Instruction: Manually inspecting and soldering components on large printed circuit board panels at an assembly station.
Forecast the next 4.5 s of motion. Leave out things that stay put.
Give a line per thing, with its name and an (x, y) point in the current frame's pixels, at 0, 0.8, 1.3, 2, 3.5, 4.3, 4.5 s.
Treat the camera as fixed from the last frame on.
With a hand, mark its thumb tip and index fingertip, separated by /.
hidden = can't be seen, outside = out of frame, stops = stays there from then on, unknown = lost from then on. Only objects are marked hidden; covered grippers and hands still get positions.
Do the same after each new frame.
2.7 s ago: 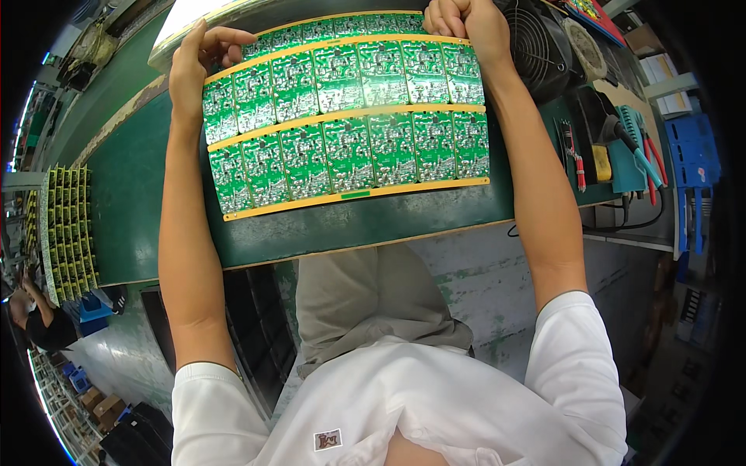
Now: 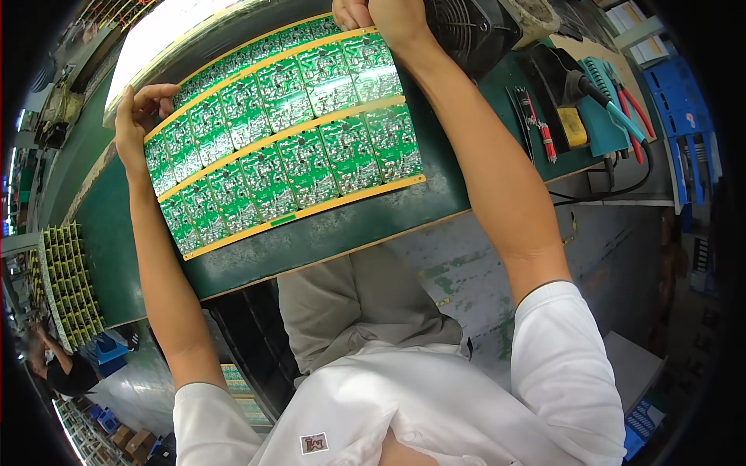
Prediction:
green circuit board panel with yellow rails: (275, 136) (274, 137) (271, 138) (278, 131) (291, 131) (281, 139) (279, 142)
left hand: (133, 89)/(177, 87) (135, 88)/(175, 88) (123, 97)/(150, 88) (277, 220)/(276, 104) (52, 292)/(42, 283) (110, 142)/(120, 134) (149, 82)/(166, 81)
right hand: outside/(379, 5) outside/(376, 8) outside/(366, 25) outside/(366, 26) outside/(388, 22) outside/(363, 30) outside/(356, 31)

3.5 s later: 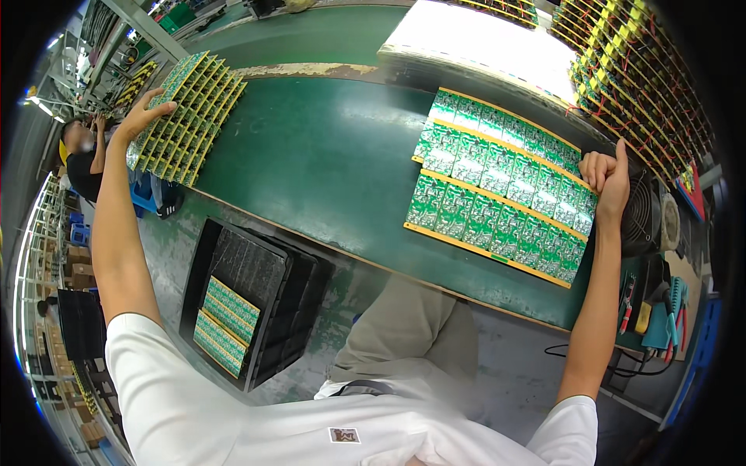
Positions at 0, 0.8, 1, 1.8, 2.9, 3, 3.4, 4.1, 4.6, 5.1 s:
left hand: (171, 106)/(163, 91) (404, 79)/(406, 80) (472, 81)/(472, 89) (439, 68)/(456, 101) (430, 62)/(449, 104) (431, 62)/(444, 106) (433, 66)/(428, 112) stops
right hand: (618, 143)/(605, 189) (616, 143)/(590, 180) (607, 139)/(585, 177) (625, 138)/(596, 174) (622, 137)/(604, 179) stops

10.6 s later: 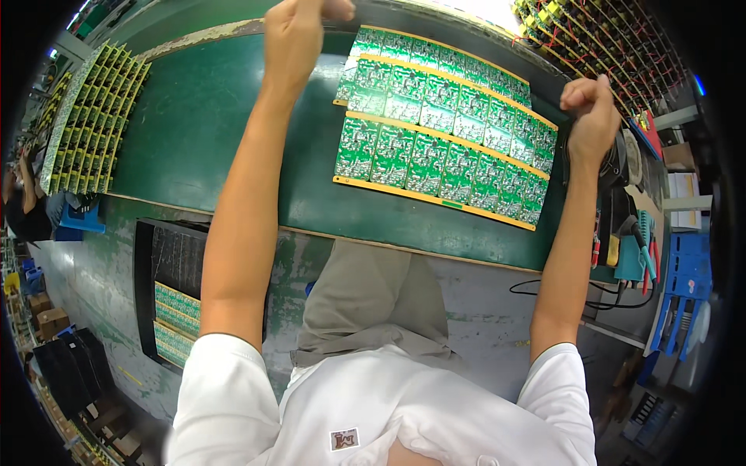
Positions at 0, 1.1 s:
soldering iron with teal handle: (642, 247) (659, 267)
left hand: outside/(342, 17) (235, 228)/(239, 231)
right hand: (607, 83)/(581, 103) (664, 266)/(660, 253)

